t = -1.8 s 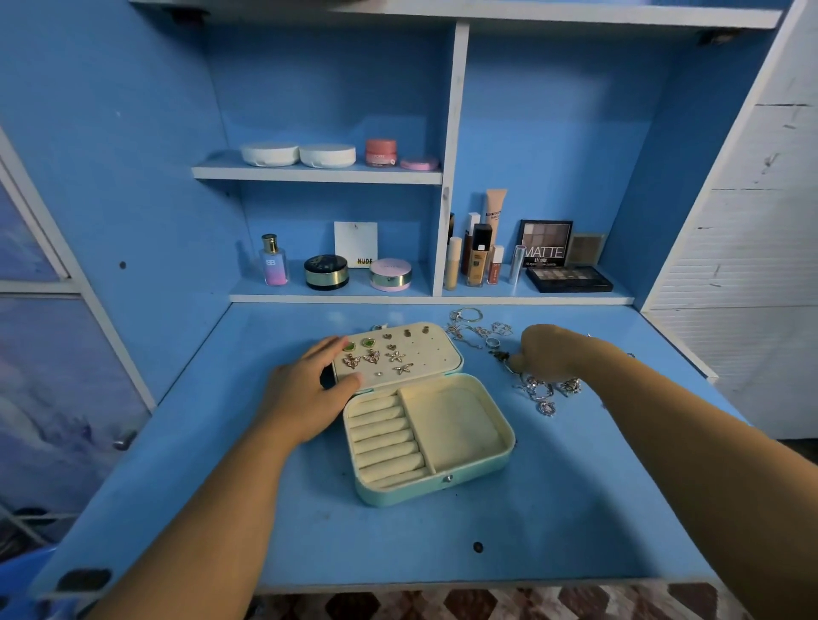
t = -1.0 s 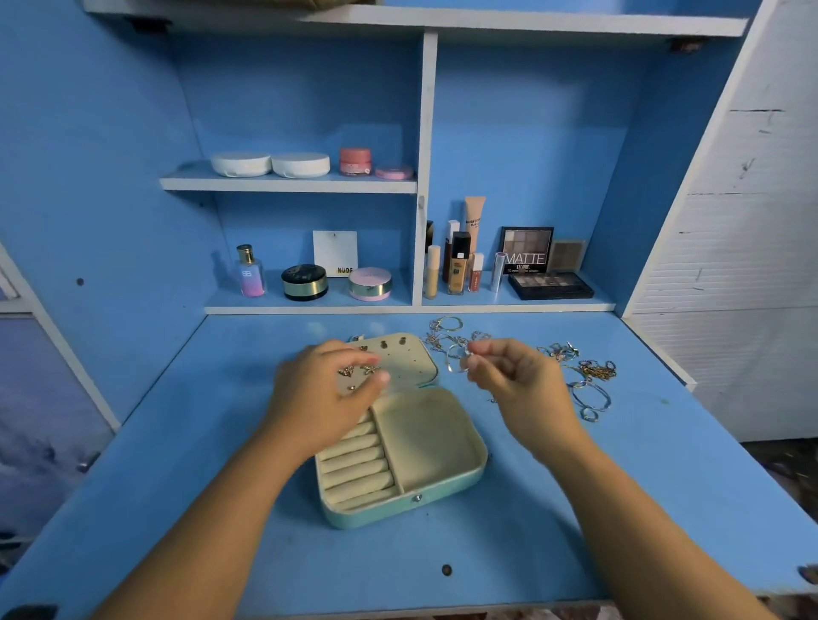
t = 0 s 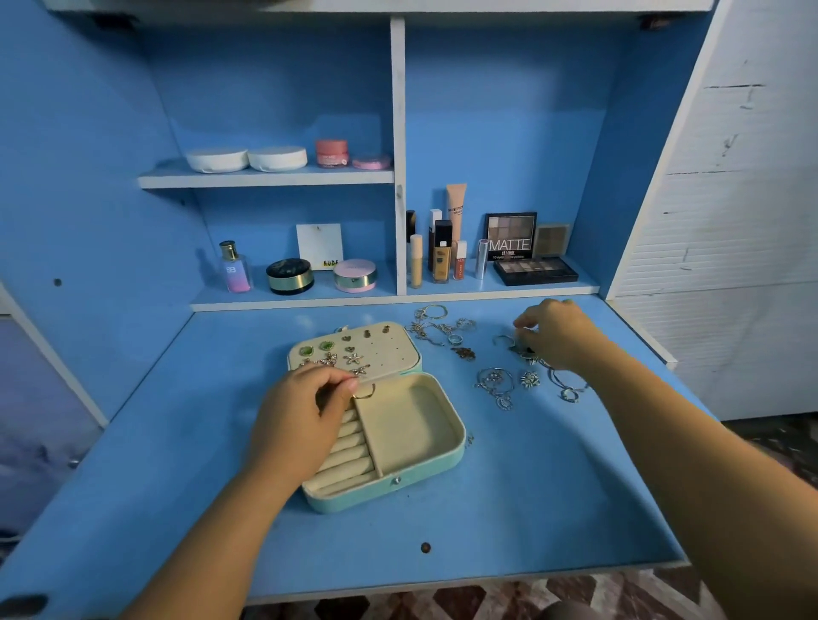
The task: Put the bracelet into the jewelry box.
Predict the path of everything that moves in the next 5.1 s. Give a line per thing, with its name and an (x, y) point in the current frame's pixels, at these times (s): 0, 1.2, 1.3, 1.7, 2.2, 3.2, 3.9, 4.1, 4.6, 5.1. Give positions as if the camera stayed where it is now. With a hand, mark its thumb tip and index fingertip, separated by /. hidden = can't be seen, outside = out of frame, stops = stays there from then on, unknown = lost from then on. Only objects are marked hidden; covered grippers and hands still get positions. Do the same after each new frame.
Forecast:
small silver hoop: (364, 389) (360, 391) (360, 391) (358, 392) (384, 399) (390, 417) stops
small silver hoop: hidden hidden hidden hidden (431, 333) (408, 409) stops
left hand: (352, 382)/(354, 387) (351, 379)/(352, 385) (350, 379)/(351, 385) (351, 378)/(352, 385) (376, 378)/(376, 389) (365, 410)/(342, 360) (363, 412)/(341, 365) (365, 416)/(345, 369) (366, 416)/(346, 370) (509, 384)/(480, 351)
right hand: (517, 329)/(518, 325) (492, 336)/(500, 333) (490, 331)/(495, 332) (469, 355)/(464, 340) (439, 334)/(444, 332) (401, 393)/(405, 389) (536, 341)/(531, 340) (566, 367)/(584, 365) (563, 361)/(574, 365) (571, 347)/(571, 350)

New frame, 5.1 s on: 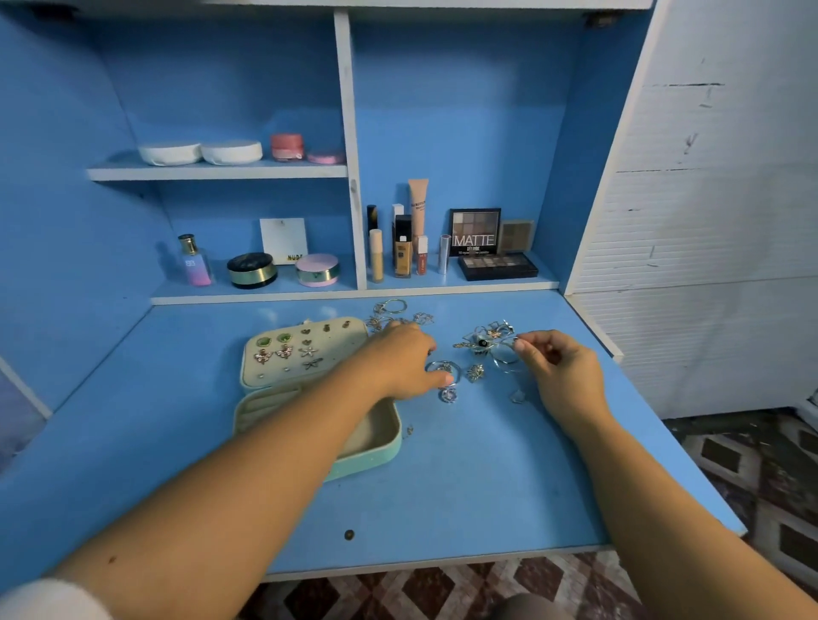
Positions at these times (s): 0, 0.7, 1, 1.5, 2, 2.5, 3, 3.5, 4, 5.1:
large silver hoop bracelet: (519, 359) (525, 356) (517, 354) (428, 374) (438, 391) (448, 406) (448, 406) (448, 406) (450, 392) (448, 352)
large silver hoop bracelet: (442, 373) (448, 369) (429, 347) (381, 342) (439, 308) (418, 318) (385, 302) (378, 341) (376, 356) (354, 368)
silver pendant necklace: (447, 395) (447, 395) (442, 397) (424, 403) (403, 410) (421, 402) (422, 403) (422, 403) (422, 403) (434, 398)
left hand: (454, 377)/(432, 345) (464, 373)/(443, 353) (417, 330)/(423, 328) (358, 336)/(362, 327) (418, 301)/(422, 290) (399, 306)/(407, 298) (352, 288)/(362, 280) (357, 323)/(362, 318) (357, 343)/(364, 337) (340, 353)/(343, 348)
right hand: (516, 341)/(516, 343) (517, 338)/(516, 342) (516, 339)/(517, 341) (440, 357)/(439, 362) (419, 364)/(429, 358) (457, 341)/(452, 351) (444, 368)/(442, 379) (432, 412)/(457, 383) (451, 380)/(457, 380) (462, 342)/(458, 345)

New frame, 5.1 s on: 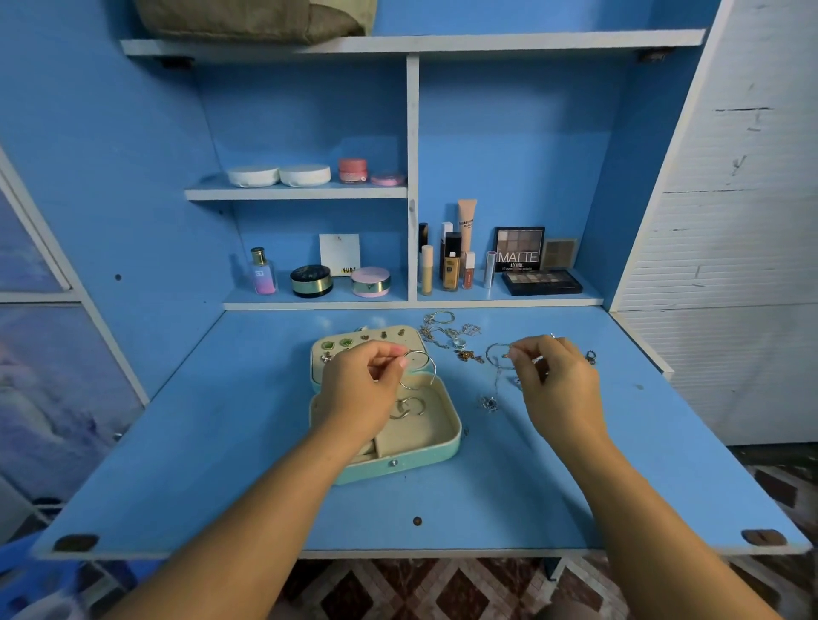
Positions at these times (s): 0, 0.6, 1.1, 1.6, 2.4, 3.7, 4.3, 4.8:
large silver hoop bracelet: (504, 359) (504, 363) (524, 366) (525, 367) (501, 362) (534, 355) (546, 343) (541, 354)
large silver hoop bracelet: (418, 371) (486, 410) (493, 409) (490, 387) (490, 408) (481, 411) stops
silver pendant necklace: (489, 403) (488, 403) (488, 405) (489, 405) (490, 402) (511, 378) (528, 379) (527, 379)
left hand: (404, 357)/(409, 352) (480, 386)/(481, 372) (486, 387)/(488, 388) (474, 367)/(480, 367) (491, 387)/(489, 391) (502, 359)/(493, 372) (511, 344)/(504, 349) (484, 300)/(492, 285)
right hand: (517, 351)/(512, 354) (519, 365)/(517, 365) (540, 357)/(537, 362) (543, 362)/(535, 365) (516, 360)/(518, 363) (551, 351)/(548, 358) (557, 342)/(552, 356) (558, 351)/(553, 373)

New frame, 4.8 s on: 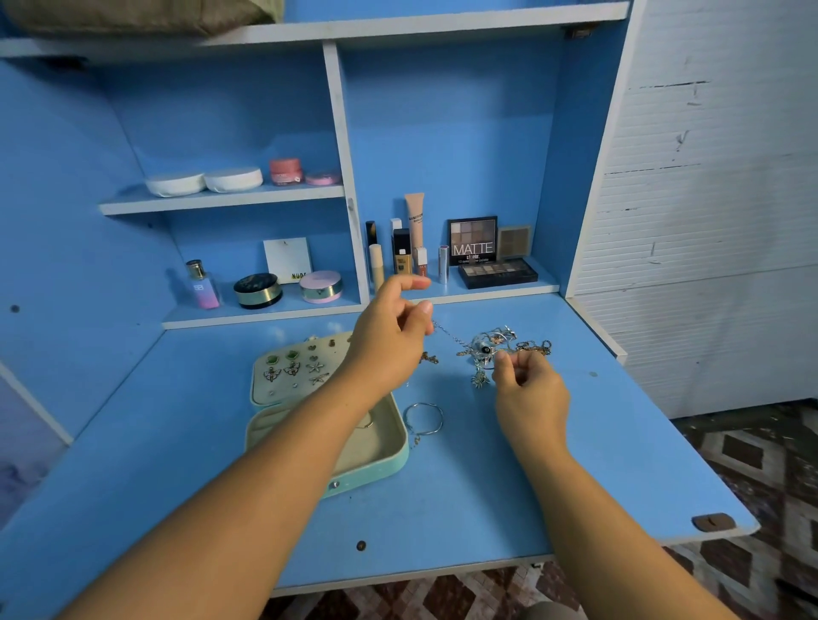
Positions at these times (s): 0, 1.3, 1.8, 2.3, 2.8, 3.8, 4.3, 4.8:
large silver hoop bracelet: (488, 352) (484, 356) (486, 359) (479, 359) (468, 361) (421, 384) (381, 424) (366, 447)
large silver hoop bracelet: (423, 419) (423, 419) (423, 419) (425, 418) (382, 401) (339, 457) stops
silver pendant necklace: (478, 377) (443, 385) stops
left hand: (423, 301)/(430, 283) (432, 301)/(437, 294) (445, 402)/(421, 389) (452, 424)/(420, 395) (388, 383)/(396, 382) (317, 465)/(279, 390) stops
right hand: (505, 347)/(502, 369) (491, 352)/(494, 378) (490, 351)/(491, 377) (484, 354)/(486, 377) (474, 362)/(479, 380) (435, 383)/(439, 397) (376, 401)/(379, 401) (363, 422)/(366, 421)

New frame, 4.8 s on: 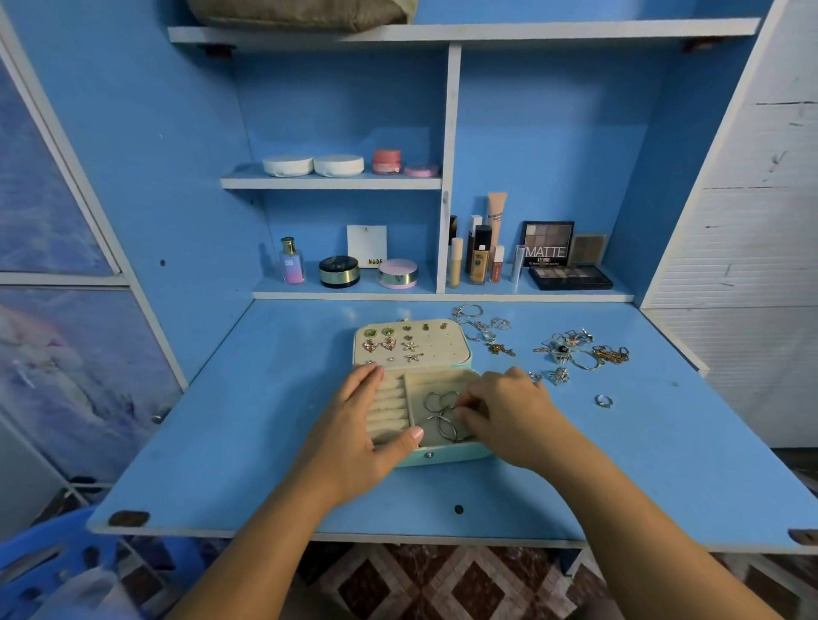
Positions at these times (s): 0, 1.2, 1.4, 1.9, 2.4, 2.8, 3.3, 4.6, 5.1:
medium silver hoop bracelet: (584, 359) (584, 359) (587, 359) (542, 343) (535, 335) (533, 335) (532, 343) (499, 376) (462, 397)
medium silver hoop bracelet: (470, 309) (470, 309) (470, 309) (470, 309) (470, 309) (481, 308) (459, 285) (430, 401) (430, 401)
left hand: (420, 430)/(382, 359) (420, 429)/(384, 360) (422, 429)/(386, 360) (435, 368)/(407, 328) (472, 312)/(470, 309) (484, 303)/(473, 311) (455, 273)/(452, 281) (435, 419)/(407, 363) (423, 425)/(403, 375)
right hand: (457, 399)/(456, 399) (570, 356)/(586, 347) (565, 361)/(586, 351) (535, 340)/(542, 341) (538, 343)/(541, 342) (533, 343)/(534, 338) (535, 346)/(538, 345) (507, 363)/(508, 367) (455, 386)/(453, 391)

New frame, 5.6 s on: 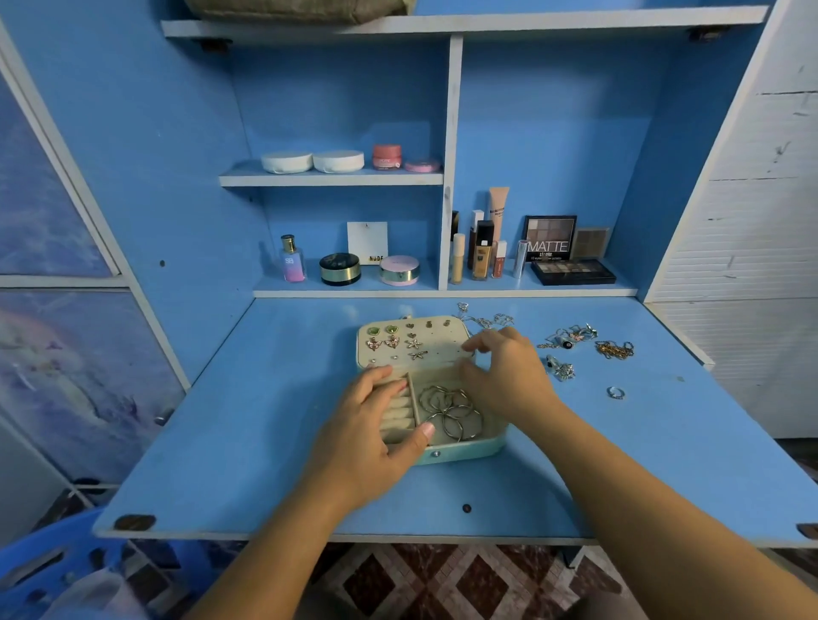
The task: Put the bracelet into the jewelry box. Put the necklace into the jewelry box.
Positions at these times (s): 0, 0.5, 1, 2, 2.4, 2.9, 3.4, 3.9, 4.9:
teal jewelry box: (427, 390) (428, 390) (430, 391) (430, 382) (422, 380) (399, 413) (418, 409) (421, 409) (432, 410)
left hand: (428, 425)/(409, 374) (427, 424)/(393, 361) (425, 422)/(393, 361) (421, 418)/(389, 357) (397, 403)/(360, 361) (357, 379)/(294, 367) (410, 379)/(375, 361) (397, 405)/(378, 376) (386, 396)/(396, 414)
right hand: (461, 357)/(464, 344) (442, 336)/(454, 310) (432, 324)/(439, 323) (441, 297)/(445, 282) (465, 320)/(463, 321) (429, 401)/(424, 382) (430, 435)/(429, 413) (491, 417)/(505, 401) (474, 365)/(470, 342)

